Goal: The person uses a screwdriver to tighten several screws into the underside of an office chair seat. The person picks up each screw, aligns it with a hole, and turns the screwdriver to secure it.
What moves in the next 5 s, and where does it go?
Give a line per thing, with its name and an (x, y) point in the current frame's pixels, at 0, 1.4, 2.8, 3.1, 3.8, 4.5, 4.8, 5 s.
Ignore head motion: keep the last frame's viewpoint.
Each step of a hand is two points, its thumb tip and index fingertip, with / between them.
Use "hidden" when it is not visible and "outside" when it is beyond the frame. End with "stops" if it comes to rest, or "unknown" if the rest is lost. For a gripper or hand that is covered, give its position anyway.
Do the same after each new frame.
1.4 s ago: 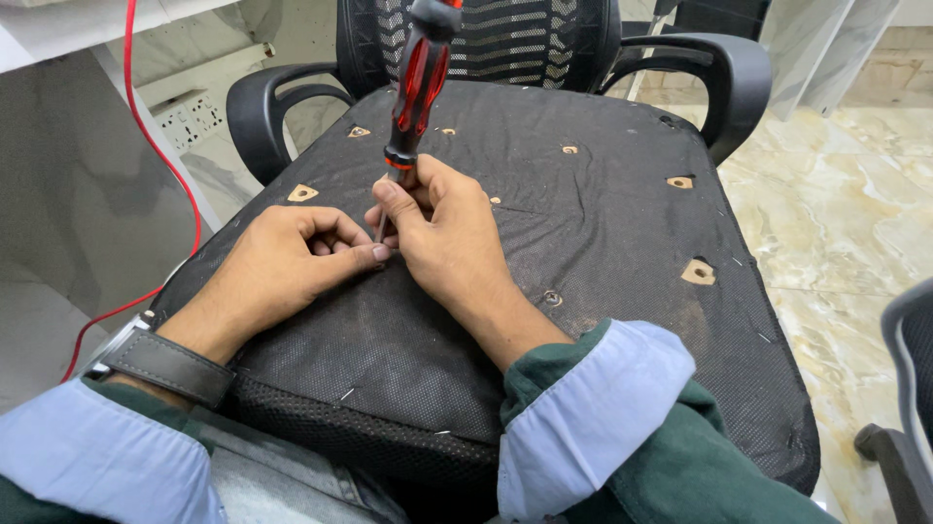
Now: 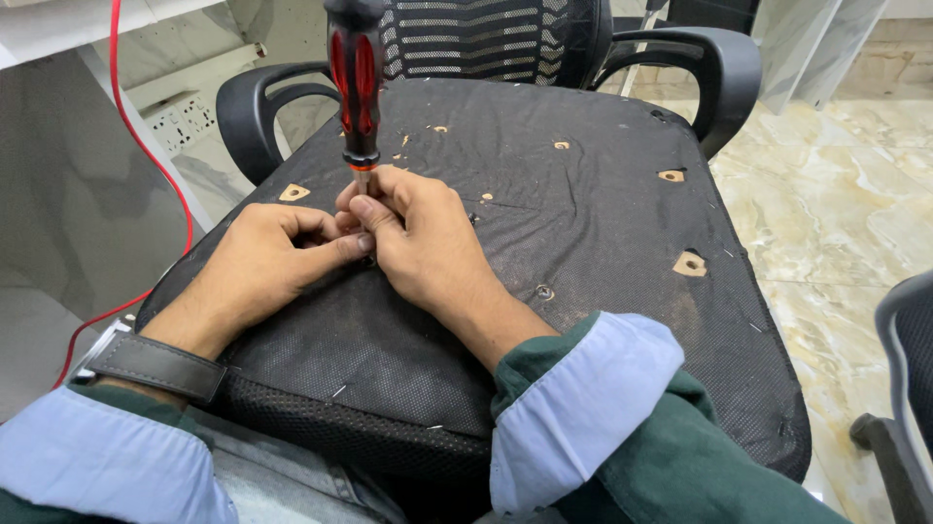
red and black screwdriver: (360, 128) (408, 116) (507, 75) (319, 56) (339, 88) stops
left hand: (360, 246)/(347, 254) (373, 249)/(358, 242) (304, 197)/(293, 188) (295, 187)/(279, 179) (299, 186)/(278, 178) (295, 180)/(273, 170) (307, 163)/(279, 163) (298, 175)/(275, 164)
right hand: (356, 202)/(351, 207) (372, 172)/(377, 172) (449, 119)/(452, 128) (294, 100)/(304, 112) (305, 122)/(309, 127) (304, 116)/(309, 122) (304, 116)/(311, 119) (309, 111)/(317, 117)

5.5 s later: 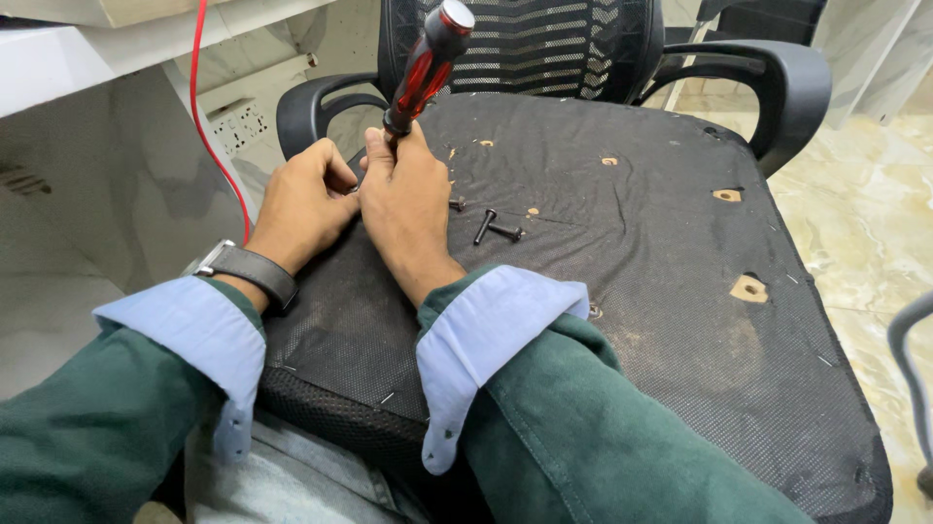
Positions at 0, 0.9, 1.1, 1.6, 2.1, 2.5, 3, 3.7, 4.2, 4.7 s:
red and black screwdriver: (408, 100) (409, 102) (409, 101) (448, 100) (408, 92) (362, 74) (362, 89) (350, 89) stops
left hand: (363, 190)/(341, 184) (359, 192)/(346, 183) (357, 191)/(342, 186) (350, 189)/(332, 186) (353, 204)/(348, 194) (343, 196)/(336, 193) (336, 196)/(342, 189) (345, 195)/(343, 185) (346, 188)/(342, 171) (343, 186)/(339, 168)
right hand: (374, 130)/(379, 140) (372, 130)/(377, 142) (371, 131)/(375, 140) (408, 123)/(407, 134) (375, 118)/(381, 129) (342, 112)/(355, 103) (343, 120)/(355, 122) (335, 129)/(348, 128) (331, 127)/(344, 122) (326, 125)/(339, 127)

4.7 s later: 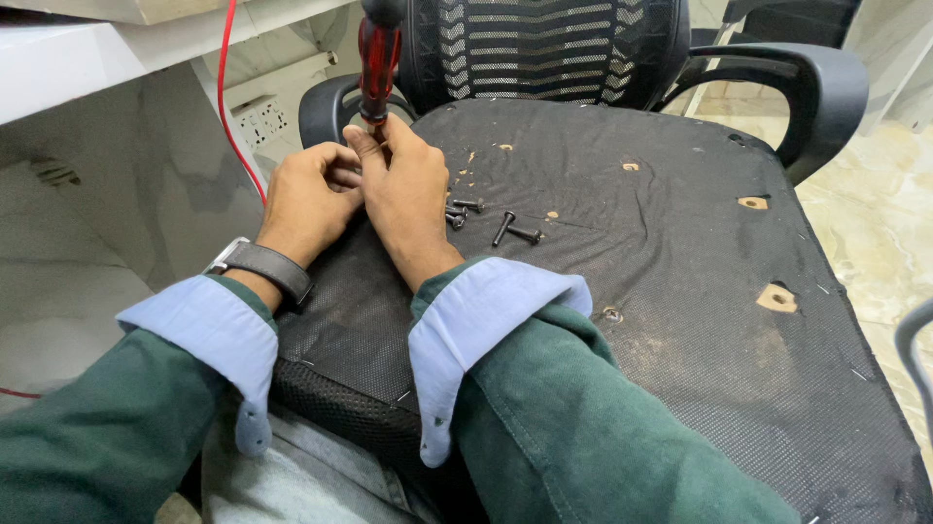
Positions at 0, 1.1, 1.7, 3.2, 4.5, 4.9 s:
red and black screwdriver: (375, 93) (373, 92) (389, 82) (355, 85) (354, 82) (361, 88)
right hand: (350, 126)/(362, 128) (355, 132)/(365, 139) (370, 134)/(375, 143) (361, 142)/(364, 150) (350, 137)/(370, 145) (351, 135)/(371, 141)

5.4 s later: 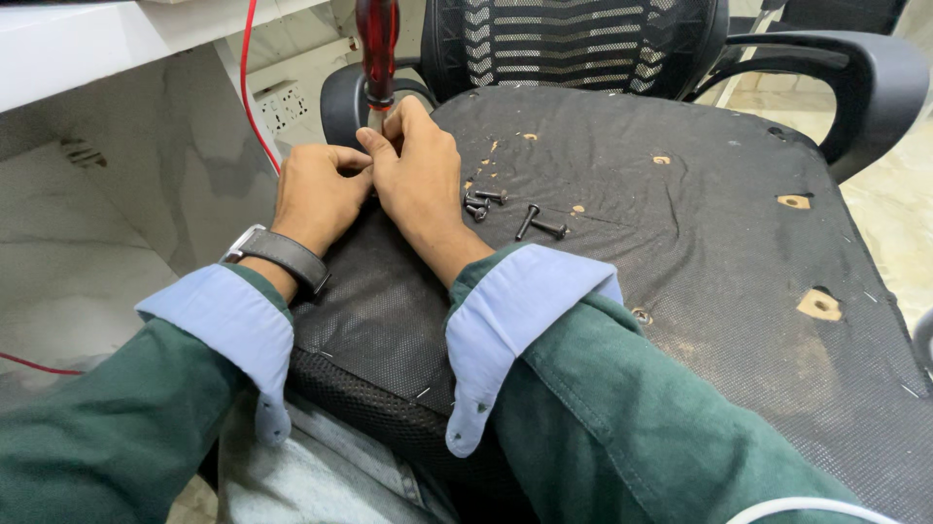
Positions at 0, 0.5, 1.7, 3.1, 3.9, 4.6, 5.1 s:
red and black screwdriver: (379, 77) (387, 77) (361, 79) (356, 76) (369, 78) (366, 75) (360, 76)
right hand: (369, 132)/(392, 139) (372, 128)/(396, 141) (364, 130)/(384, 137) (363, 134)/(381, 141) (364, 126)/(371, 133) (368, 132)/(386, 137) (364, 132)/(376, 134)

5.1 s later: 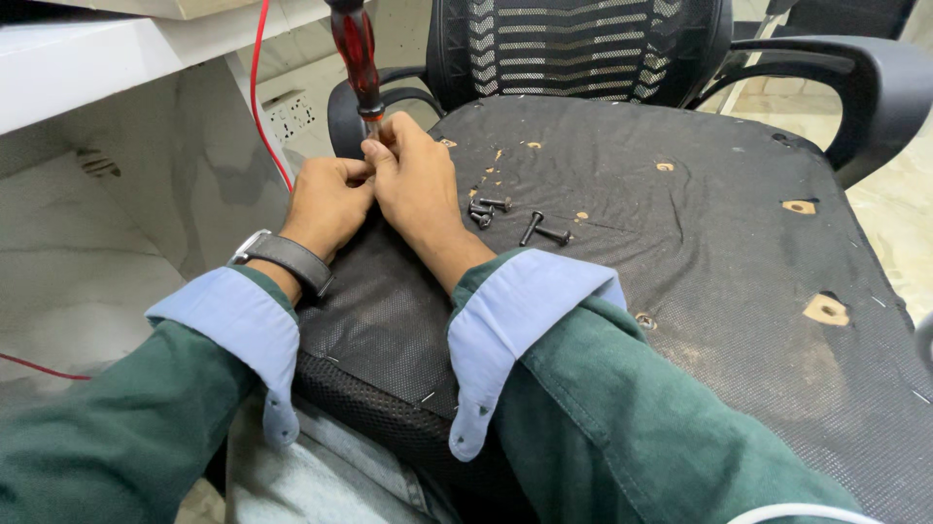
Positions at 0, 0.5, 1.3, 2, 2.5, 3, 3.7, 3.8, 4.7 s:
red and black screwdriver: (366, 87) (368, 88) (376, 90) (387, 90) (382, 90) (384, 91) (384, 96) (384, 94) (392, 91)

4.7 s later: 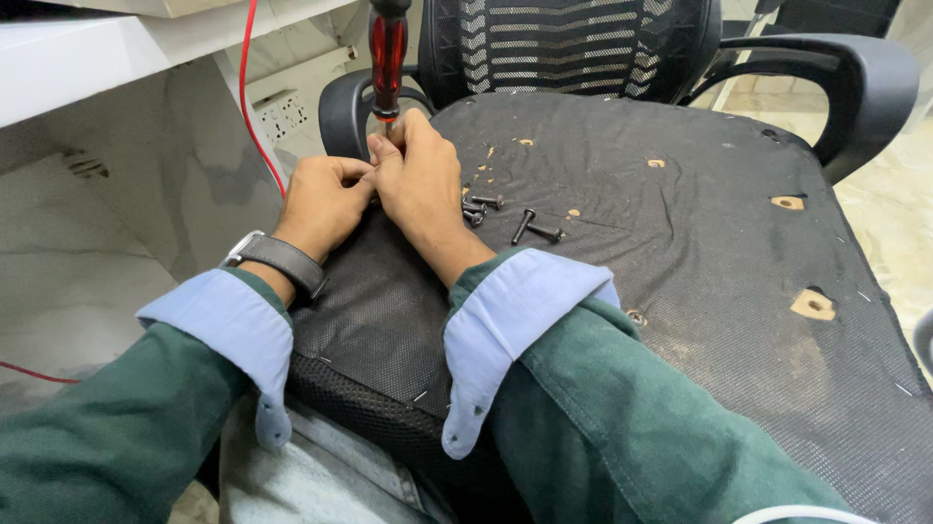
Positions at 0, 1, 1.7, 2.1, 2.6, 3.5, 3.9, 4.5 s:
red and black screwdriver: (386, 89) (364, 91) (500, 64) (628, 91) (744, 163) (820, 248) (761, 215) (628, 127)
black office chair seat: (588, 263) (588, 263) (588, 263) (588, 263) (549, 266) (515, 316) (536, 335) (536, 335)
left hand: (376, 174)/(376, 177) (375, 179)/(370, 180) (438, 203)/(432, 172) (473, 236)/(470, 197) (384, 210)/(342, 192) (309, 244)/(296, 288) (393, 269)/(396, 231) (471, 235)/(464, 242)
right hand: (376, 135)/(395, 145) (369, 142)/(380, 146) (472, 93)/(492, 87) (586, 127)/(598, 135) (736, 195)/(765, 213) (825, 278)/(853, 330) (734, 249)/(776, 255) (611, 115)/(590, 149)

